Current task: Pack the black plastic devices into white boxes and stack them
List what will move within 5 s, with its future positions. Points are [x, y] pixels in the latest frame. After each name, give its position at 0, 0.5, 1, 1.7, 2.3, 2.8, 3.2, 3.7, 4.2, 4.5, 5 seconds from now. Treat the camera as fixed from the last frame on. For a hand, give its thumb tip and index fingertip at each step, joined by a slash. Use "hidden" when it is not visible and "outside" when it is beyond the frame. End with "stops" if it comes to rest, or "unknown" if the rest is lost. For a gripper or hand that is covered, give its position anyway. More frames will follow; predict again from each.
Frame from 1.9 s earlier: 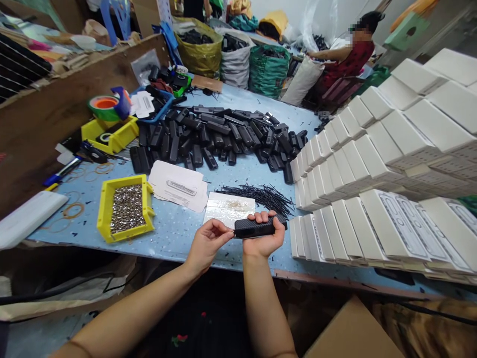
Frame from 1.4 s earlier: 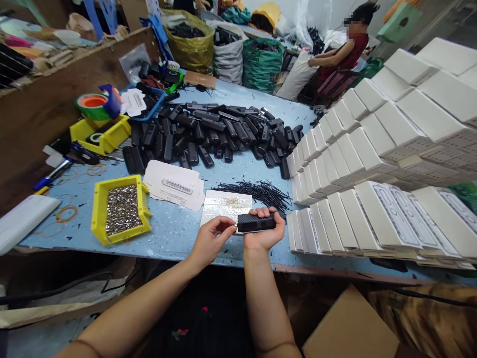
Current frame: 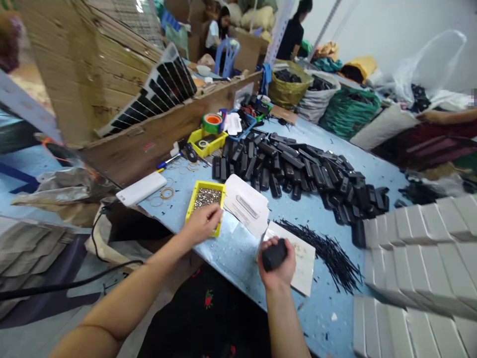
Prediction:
black plastic device: [274, 255] [290, 279] [305, 297] [292, 261] [293, 266] [306, 293] [302, 316] [301, 326] [299, 328] [289, 316] [294, 303]
pale green scissors: [203, 144] [203, 144] [230, 191] [289, 296] [301, 332] [291, 305] [315, 351] [296, 344] [294, 336] [277, 315] [294, 311]
left hand: [222, 208]/[219, 219] [204, 164]/[205, 163] [204, 134]/[204, 133] [295, 310]/[276, 293] [280, 265]/[289, 261] [308, 312]/[291, 292] [285, 326]/[295, 306] [291, 340]/[290, 326] [288, 339]/[287, 327] [278, 318]/[275, 304] [286, 306]/[285, 291]
right hand: [282, 238]/[273, 241] [298, 263]/[291, 265] [308, 276]/[306, 271] [323, 316]/[311, 310] [328, 313]/[309, 301] [298, 312]/[295, 305] [339, 350]/[325, 336] [328, 353]/[308, 331] [322, 349]/[310, 329] [317, 334]/[303, 322] [304, 312]/[291, 301]

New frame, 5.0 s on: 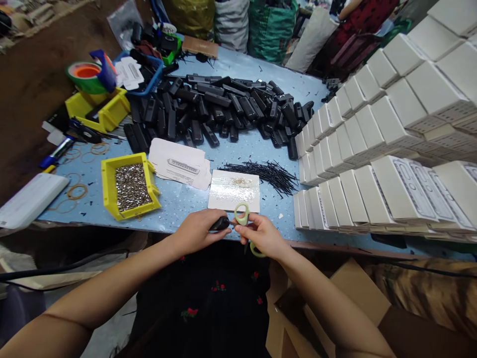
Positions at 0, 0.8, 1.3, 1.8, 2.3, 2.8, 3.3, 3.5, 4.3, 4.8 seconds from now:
black plastic device: [219, 224] [220, 230] [222, 213] [218, 221] [217, 223] [217, 224] [220, 225] [219, 220] [220, 216] [214, 215]
pale green scissors: [247, 230] [245, 236] [247, 234] [245, 211] [255, 204] [244, 235] [240, 234] [237, 223] [249, 231] [249, 229]
left hand: [226, 230]/[226, 220] [229, 236]/[234, 229] [226, 215]/[221, 212] [227, 230]/[228, 223] [226, 229]/[228, 223] [227, 232]/[229, 223] [231, 233]/[229, 222] [228, 222]/[227, 212] [226, 217]/[224, 211] [222, 218]/[220, 214]
right hand: [235, 226]/[230, 224] [244, 233]/[233, 224] [231, 216]/[227, 217] [233, 216]/[235, 211] [243, 208]/[244, 201] [242, 228]/[235, 224] [243, 232]/[234, 225] [243, 223]/[237, 221] [230, 221]/[231, 221] [230, 215]/[233, 215]

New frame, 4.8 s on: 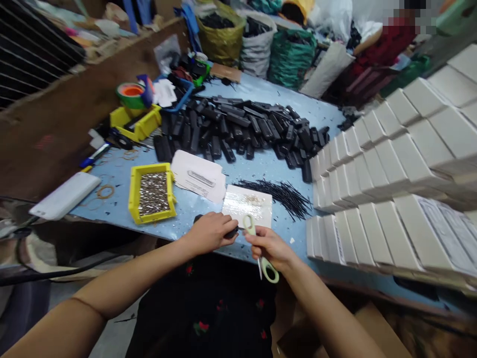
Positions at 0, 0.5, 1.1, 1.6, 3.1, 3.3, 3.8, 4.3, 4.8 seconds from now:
black plastic device: [230, 233] [164, 233] [113, 128] [149, 142] [275, 213] [274, 213] [273, 208] [260, 210] [265, 209]
pale green scissors: [259, 250] [200, 200] [166, 155] [138, 118] stops
white cardboard box: [199, 176] [199, 176] [199, 176] [199, 176] [199, 176] [199, 176] [199, 176] [201, 173] [223, 230]
left hand: [234, 236]/[233, 230] [178, 220]/[185, 221] [116, 102]/[120, 105] [152, 118]/[158, 126] [247, 219]/[240, 216] [248, 219]/[238, 216] [239, 217]/[236, 207] [197, 186]/[205, 184] [229, 250]/[232, 225]
right hand: [245, 235]/[246, 234] [192, 202]/[199, 188] [212, 222]/[217, 215] [223, 214]/[218, 209] [289, 206]/[285, 202] [289, 205]/[284, 202] [283, 205]/[279, 204] [261, 200]/[271, 192] [229, 237]/[233, 233]

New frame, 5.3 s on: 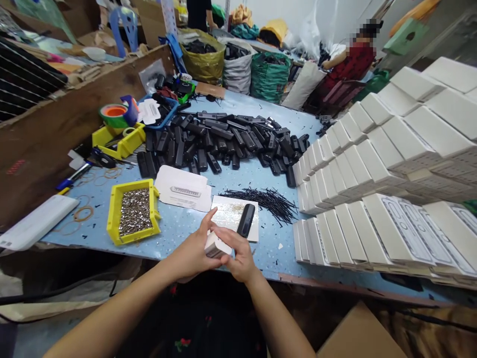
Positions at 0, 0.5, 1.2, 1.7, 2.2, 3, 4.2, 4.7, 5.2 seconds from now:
black plastic device: [246, 221] [245, 221] [198, 227] hidden hidden hidden hidden hidden hidden
white cardboard box: [217, 246] [193, 252] [197, 235] [200, 228] [205, 232] [237, 238] hidden hidden hidden
left hand: [224, 258]/[217, 211] [204, 232]/[198, 209] [204, 242]/[193, 220] [202, 238]/[204, 219] [211, 241]/[208, 215] [190, 222]/[182, 197] [212, 221]/[210, 218] [221, 227]/[208, 225] [223, 229]/[210, 230]
right hand: [222, 250]/[213, 230] [245, 230]/[233, 217] [210, 203]/[208, 198] [229, 207]/[222, 208] [211, 226]/[206, 215] [228, 259]/[244, 223] [242, 199]/[243, 196] [252, 205]/[251, 210] [250, 207]/[250, 211]

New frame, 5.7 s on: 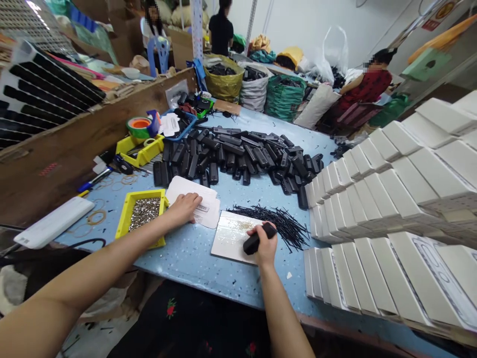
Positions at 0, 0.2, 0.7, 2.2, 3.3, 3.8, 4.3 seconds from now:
black plastic device: [259, 239] [250, 241] [251, 238] [202, 237] hidden hidden hidden
white cardboard box: [195, 202] [198, 197] [209, 261] [197, 249] [205, 244] [353, 255] hidden
left hand: [192, 216]/[200, 204] [199, 217]/[202, 216] [208, 284]/[214, 237] [204, 254]/[197, 229] [214, 249]/[208, 217] [191, 215]/[188, 200] [146, 217]/[147, 220]
right hand: [255, 226]/[257, 223] [251, 230]/[260, 220] [217, 274]/[225, 273] [220, 221]/[218, 217] [211, 237]/[204, 228] [332, 275]/[358, 248] [251, 197]/[256, 186]

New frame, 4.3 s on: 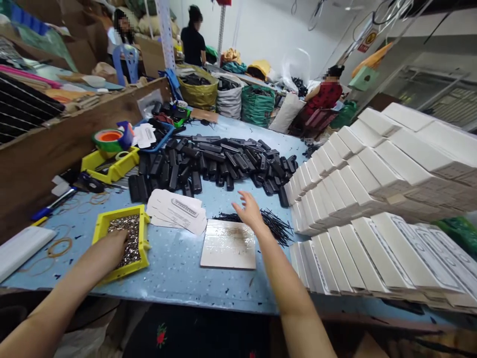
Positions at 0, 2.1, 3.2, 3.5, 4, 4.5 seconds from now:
black plastic device: hidden [238, 251] [242, 249] [244, 256] [200, 254] hidden
white cardboard box: [181, 209] [190, 238] [192, 286] [185, 252] [191, 264] [195, 249]
left hand: [124, 239]/[126, 243] [193, 241]/[201, 241] [215, 279]/[211, 235] [174, 237]/[176, 229] [198, 276]/[186, 244] [201, 262]/[197, 244]
right hand: [236, 204]/[240, 193] [232, 243]/[235, 229] [215, 261]/[205, 248] [241, 258]/[239, 246] [206, 242]/[203, 229] [229, 212]/[228, 210]

